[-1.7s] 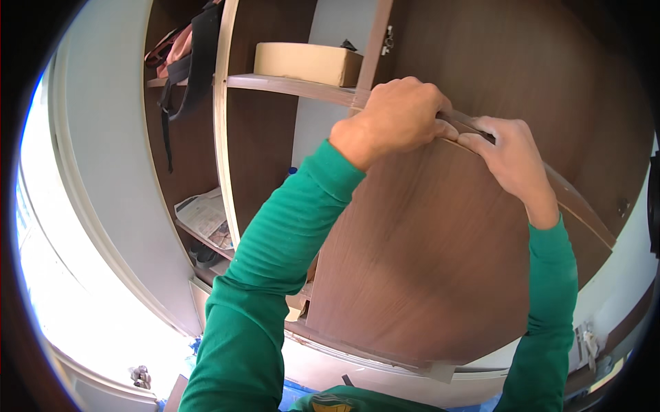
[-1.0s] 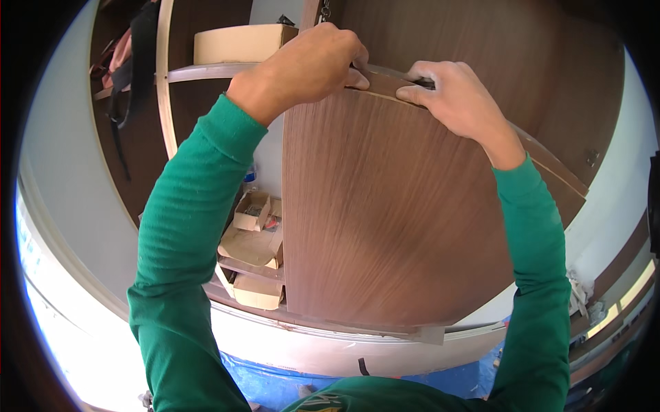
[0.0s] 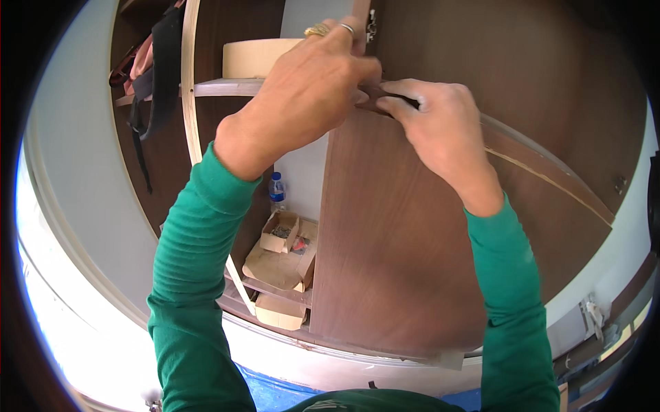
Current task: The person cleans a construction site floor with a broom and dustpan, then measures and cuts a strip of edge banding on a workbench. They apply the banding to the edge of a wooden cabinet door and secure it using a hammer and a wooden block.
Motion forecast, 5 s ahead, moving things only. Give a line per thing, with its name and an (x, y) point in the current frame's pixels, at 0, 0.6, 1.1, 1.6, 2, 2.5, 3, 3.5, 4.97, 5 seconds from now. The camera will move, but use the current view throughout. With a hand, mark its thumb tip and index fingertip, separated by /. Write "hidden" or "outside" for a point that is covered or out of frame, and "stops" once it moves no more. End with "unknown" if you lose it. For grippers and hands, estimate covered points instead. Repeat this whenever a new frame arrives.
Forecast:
brown wood-grain edge banding strip: (493, 142) (489, 133) (475, 131) (486, 137) (492, 139) (500, 138) (485, 132) (491, 131) (544, 168) (544, 166)
left hand: (356, 93)/(361, 65) (305, 110)/(304, 77) (305, 105)/(304, 82) (308, 100)/(303, 78) (346, 93)/(324, 86) (337, 92)/(322, 81) (338, 93)/(320, 82) (333, 92)/(319, 84) (495, 136)/(497, 118) (495, 140)/(498, 122)
right hand: (387, 100)/(389, 93) (366, 95)/(394, 97) (371, 96)/(394, 91) (394, 98)/(405, 93) (371, 92)/(378, 85) (364, 95)/(368, 82) (470, 125)/(470, 115) (377, 98)/(398, 100) (494, 141)/(492, 136) (503, 146)/(502, 142)

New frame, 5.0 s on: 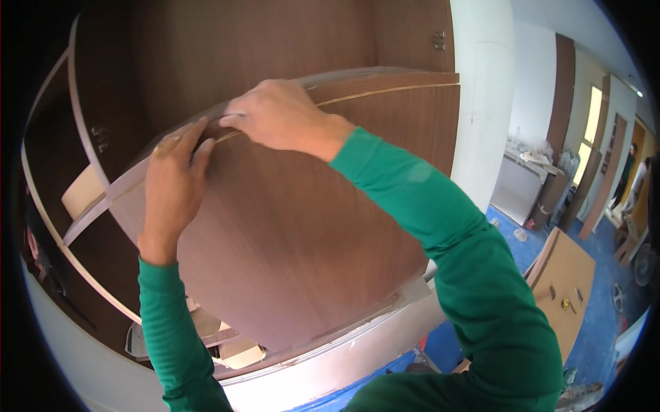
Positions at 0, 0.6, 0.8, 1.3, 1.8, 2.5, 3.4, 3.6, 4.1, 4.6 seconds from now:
brown wood-grain edge banding strip: (289, 103) (330, 92) (350, 87) (371, 85) (380, 83) (368, 85) (386, 70) (328, 95) (305, 97) (269, 110)
left hand: (199, 141)/(199, 121) (215, 120)/(205, 115) (331, 87)/(323, 74) (346, 84)/(337, 83) (447, 76)/(432, 73) (443, 76)/(430, 73) (383, 81)/(361, 71) (318, 97)/(283, 83) (214, 126)/(199, 109) (177, 152)/(170, 143)
right hand: (237, 123)/(243, 117) (405, 75)/(399, 73) (375, 79)/(371, 77) (431, 71)/(428, 70) (450, 77)/(453, 81) (450, 76)/(444, 77) (454, 306)/(451, 304) (472, 331)/(469, 331) (468, 169)/(465, 162) (362, 86)/(356, 75)

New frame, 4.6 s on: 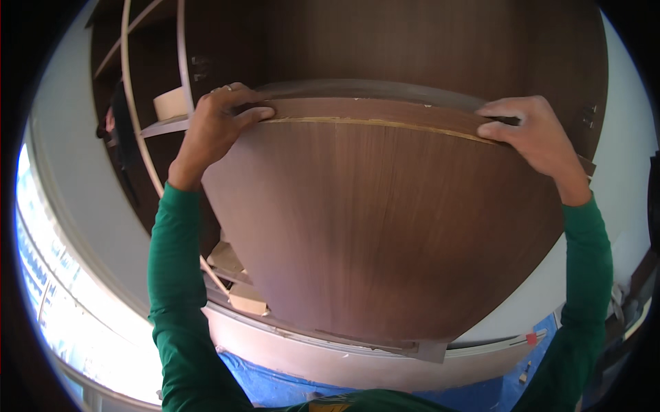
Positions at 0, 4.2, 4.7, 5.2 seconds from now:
right hand: (484, 129)/(484, 113) outside outside outside

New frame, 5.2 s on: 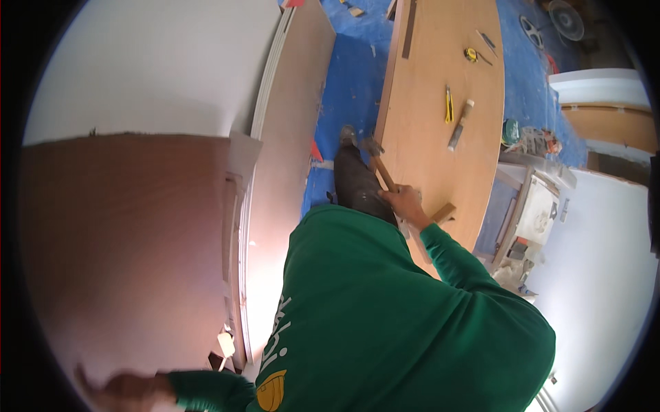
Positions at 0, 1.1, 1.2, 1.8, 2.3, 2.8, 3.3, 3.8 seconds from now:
claw hammer with wooden handle: (383, 171) (424, 43) (421, 37) (436, 4) outside outside outside outside
right hand: (381, 190)/(389, 194) (418, 49)/(426, 61) (420, 43)/(429, 56) (430, 6)/(434, 16) outside outside outside outside

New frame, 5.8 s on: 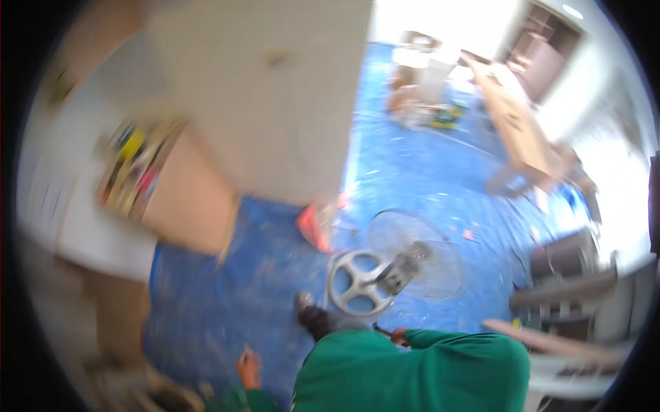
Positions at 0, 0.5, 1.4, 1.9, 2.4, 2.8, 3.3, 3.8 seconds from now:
claw hammer with wooden handle: (385, 332) (342, 310) (283, 357) (294, 362) (375, 377) (422, 385) (477, 359) (514, 335)
small plywood block: hidden hidden hidden (259, 254) (390, 372) (474, 358) (513, 303) (547, 249)
left hand: (251, 350)/(254, 351) (203, 210)/(199, 205) (188, 118)/(185, 128) (253, 261)/(263, 255) (388, 372)/(392, 369) (475, 358)/(474, 354) (513, 304)/(509, 300) (550, 250)/(543, 249)
right hand: (389, 330)/(394, 329) (337, 326)/(341, 330) (268, 363)/(269, 368) (280, 365)/(280, 376) (364, 378)/(358, 382) (413, 390)/(407, 396) (474, 360)/(469, 367) (513, 336)/(509, 343)

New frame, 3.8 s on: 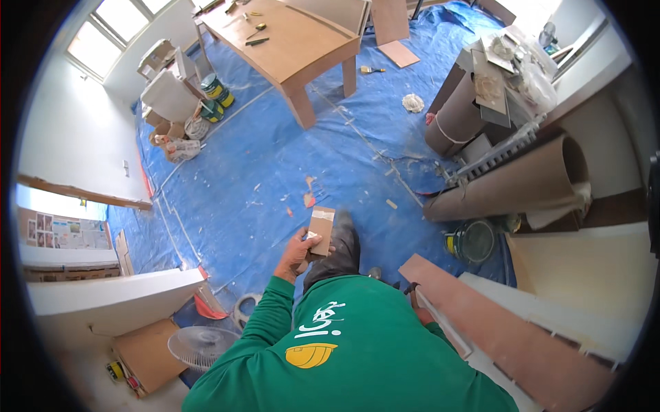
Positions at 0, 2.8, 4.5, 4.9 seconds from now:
claw hammer with wooden handle: (414, 299) hidden outside outside
small plywood block: (321, 231) outside outside outside
left hand: (320, 236)/(320, 229) outside outside outside
right hand: (406, 308)/(412, 311) (367, 4)/(372, 6) outside outside

